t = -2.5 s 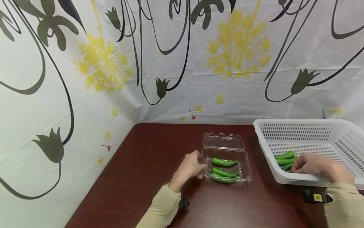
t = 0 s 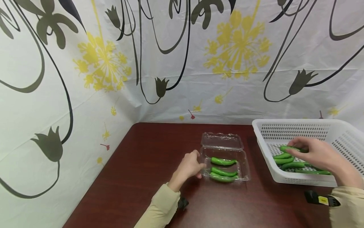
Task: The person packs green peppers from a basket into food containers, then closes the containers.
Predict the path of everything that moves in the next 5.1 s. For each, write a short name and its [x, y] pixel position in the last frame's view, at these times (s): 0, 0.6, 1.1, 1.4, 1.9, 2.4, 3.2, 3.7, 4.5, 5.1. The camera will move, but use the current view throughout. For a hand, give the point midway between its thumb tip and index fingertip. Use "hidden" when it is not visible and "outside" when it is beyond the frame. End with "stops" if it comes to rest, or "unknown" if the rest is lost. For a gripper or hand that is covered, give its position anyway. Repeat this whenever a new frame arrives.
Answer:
green pepper: [291, 149] [286, 148] [281, 148] [278, 148] [275, 148] [267, 148] [258, 150] [252, 152] [243, 156] [237, 158]
right hand: [290, 149] [284, 148] [279, 149] [276, 149] [272, 149] [266, 150] [256, 152] [250, 154] [241, 156] [237, 158]

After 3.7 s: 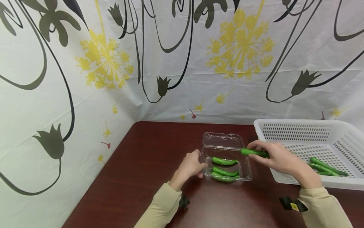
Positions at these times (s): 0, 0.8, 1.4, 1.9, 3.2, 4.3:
green pepper: [254, 153] [245, 156] [239, 158] [235, 161] [226, 171] [224, 171]
right hand: [252, 154] [243, 156] [239, 158] [235, 162] [228, 171] [227, 172]

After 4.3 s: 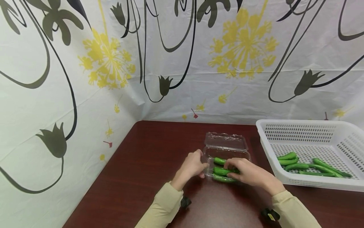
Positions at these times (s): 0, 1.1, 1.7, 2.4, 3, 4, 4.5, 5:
right hand: [229, 173] [230, 174] [231, 168] [240, 158] [253, 150] [274, 142] [279, 143] [283, 144]

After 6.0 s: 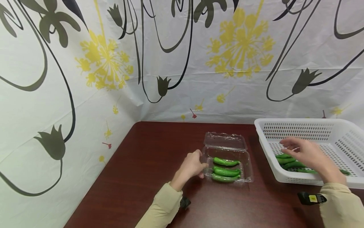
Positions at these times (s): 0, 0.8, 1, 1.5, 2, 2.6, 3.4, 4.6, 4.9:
green pepper: [287, 160] [287, 160] [287, 160] [283, 161] [284, 164] [286, 167] [287, 159] [286, 147] [286, 145]
right hand: [284, 147] [282, 153] [282, 156] [282, 162] [285, 164] [287, 168] [287, 162] [283, 147] [283, 145]

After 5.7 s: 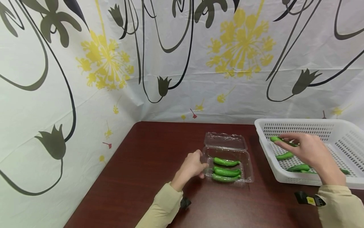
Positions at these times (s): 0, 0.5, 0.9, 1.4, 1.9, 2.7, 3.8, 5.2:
green pepper: [283, 141] [278, 141] [273, 141] [268, 142] [261, 144] [250, 147] [237, 155] [230, 161]
right hand: [280, 141] [275, 140] [269, 141] [265, 142] [258, 144] [249, 148] [238, 155] [231, 161]

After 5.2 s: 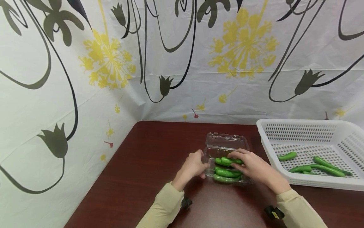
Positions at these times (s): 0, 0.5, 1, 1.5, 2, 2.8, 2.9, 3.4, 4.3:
green pepper: [232, 161] [229, 165] [228, 166] stops
right hand: [233, 161] [230, 165] stops

